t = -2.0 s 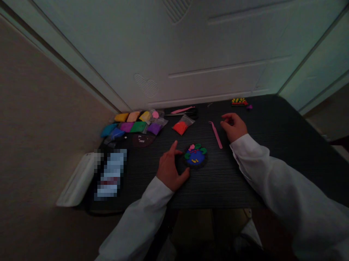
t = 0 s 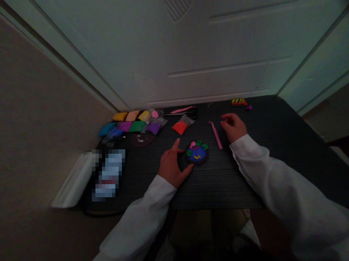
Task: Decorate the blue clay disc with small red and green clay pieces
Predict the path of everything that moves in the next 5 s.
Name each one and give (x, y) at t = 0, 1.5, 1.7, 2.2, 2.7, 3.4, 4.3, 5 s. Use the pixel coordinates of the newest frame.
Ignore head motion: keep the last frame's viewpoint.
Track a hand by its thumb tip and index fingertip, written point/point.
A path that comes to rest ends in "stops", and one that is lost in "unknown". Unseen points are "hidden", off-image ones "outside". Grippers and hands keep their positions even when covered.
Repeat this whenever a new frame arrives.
bag of green clay: (138, 126) (138, 126) (138, 126) (138, 126) (141, 126) hidden (191, 208) hidden
left hand: (190, 165)/(178, 140) (190, 161)/(177, 139) (190, 162)/(178, 140) (170, 153)/(167, 142) (142, 128)/(142, 122) unknown
right hand: (222, 122)/(222, 118) (222, 123)/(221, 118) (223, 123)/(221, 118) (222, 123)/(221, 119) (222, 123)/(221, 119) (222, 123)/(221, 119) (205, 213)/(202, 202) unknown

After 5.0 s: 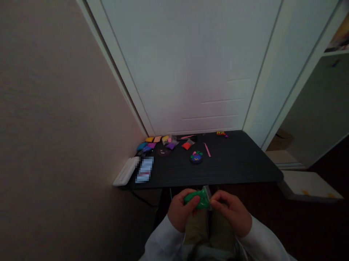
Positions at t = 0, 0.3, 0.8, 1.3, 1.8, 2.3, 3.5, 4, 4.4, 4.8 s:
bag of green clay: (200, 199) (199, 183) (199, 138) (177, 90) (169, 92) (160, 96) (152, 90) (154, 92) (159, 107) (170, 144)
left hand: (200, 196)/(200, 197) (200, 180)/(198, 181) (201, 140)/(201, 143) (181, 97)/(179, 100) (172, 101)/(172, 106) (164, 104)/(165, 108) (159, 101)/(162, 106) (161, 102)/(163, 106) (164, 114)/(165, 114) (172, 149)/(172, 152)
right hand: (212, 200)/(213, 206) (209, 185)/(211, 190) (207, 142)/(209, 147) (187, 98)/(191, 104) (181, 95)/(180, 103) (174, 102)/(173, 107) (168, 95)/(168, 97) (170, 98)/(169, 100) (171, 114)/(171, 119) (174, 153)/(173, 156)

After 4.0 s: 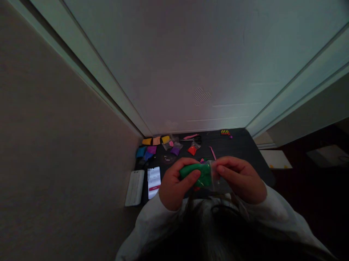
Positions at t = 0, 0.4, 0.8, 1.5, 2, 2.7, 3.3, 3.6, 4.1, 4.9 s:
bag of green clay: (200, 174) (195, 170) (190, 176) (189, 164) (196, 132) (204, 148) (211, 156) (209, 158) (205, 166) (198, 173)
left hand: (201, 171)/(198, 166) (195, 168)/(192, 160) (193, 181)/(191, 182) (191, 171)/(191, 176) (198, 136)/(196, 144) (211, 162)/(208, 132) (207, 165)/(217, 147) (206, 165)/(214, 151) (201, 172)/(209, 162) (194, 180)/(199, 175)
right hand: (216, 170)/(212, 167) (208, 174)/(207, 177) (193, 182)/(191, 183) (195, 173)/(194, 174) (206, 131)/(207, 132) (212, 144)/(213, 147) (221, 151)/(221, 149) (225, 161)/(220, 155) (212, 167)/(206, 158) (208, 177)/(203, 170)

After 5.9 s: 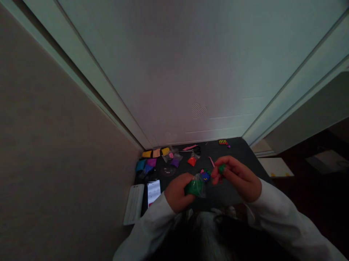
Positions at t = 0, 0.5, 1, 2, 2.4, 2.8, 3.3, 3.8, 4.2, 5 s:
bag of green clay: (195, 186) (196, 186) (199, 189) (188, 191) (191, 189) (192, 187) (190, 182) (192, 184) (196, 186) (192, 185)
small green clay piece: (221, 169) hidden hidden (225, 177) hidden hidden hidden hidden hidden hidden
left hand: (192, 194)/(197, 187) (194, 194)/(199, 184) (196, 195)/(202, 184) (187, 197)/(191, 190) (190, 195)/(194, 186) (196, 191)/(197, 179) (195, 185)/(194, 181) (192, 180)/(193, 181) (197, 188)/(196, 187) (199, 185)/(198, 186)
right hand: (222, 170)/(216, 166) (219, 174)/(217, 178) (209, 188)/(203, 180) (225, 173)/(222, 174) (212, 174)/(209, 179) (199, 195)/(194, 181) (200, 193)/(193, 179) (197, 196)/(189, 184) (194, 199)/(194, 202) (205, 190)/(205, 189)

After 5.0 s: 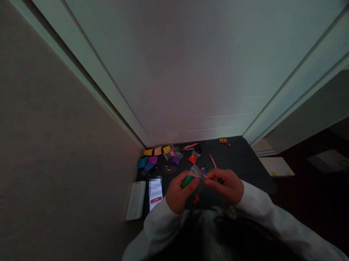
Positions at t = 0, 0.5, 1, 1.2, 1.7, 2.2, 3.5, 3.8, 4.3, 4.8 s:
bag of green clay: (193, 179) (198, 205) (193, 220) (192, 221) (198, 202) (200, 187) (200, 183) (199, 182) (196, 182) (198, 175)
small green clay piece: hidden (222, 188) (219, 202) (220, 197) (220, 186) (223, 183) hidden hidden (219, 180) (219, 173)
left hand: (199, 179)/(198, 181) (196, 181)/(199, 181) (198, 178)/(199, 190) (198, 177)/(200, 192) (195, 179)/(193, 189) (198, 180)/(195, 174) (198, 181)/(199, 180) (193, 180)/(194, 180) (189, 179)/(188, 180) (199, 182)/(198, 175)
right hand: (205, 184)/(205, 183) (207, 191)/(201, 193) (207, 222)/(195, 210) (206, 224)/(195, 216) (206, 189)/(205, 182) (208, 182)/(207, 185) (205, 182)/(201, 182) (207, 180)/(204, 181) (205, 181)/(205, 182) (209, 170)/(211, 175)

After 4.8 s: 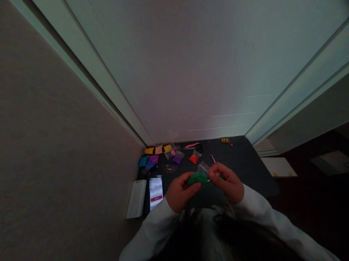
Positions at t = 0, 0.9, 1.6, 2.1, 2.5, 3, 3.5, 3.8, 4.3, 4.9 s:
bag of green clay: (199, 177) hidden hidden (168, 166) stops
small green clay piece: (221, 176) hidden (222, 164) (218, 183) (212, 179) (211, 173) (207, 177) (208, 176) (207, 174) (211, 178)
right hand: (211, 173)/(212, 178) (220, 175)/(219, 177) (225, 164)/(225, 161) (228, 177)/(224, 181) (213, 190)/(215, 177) (217, 178)/(218, 176) (214, 184)/(211, 173) (218, 178)/(215, 174) (215, 180)/(214, 170) (216, 180)/(214, 175)

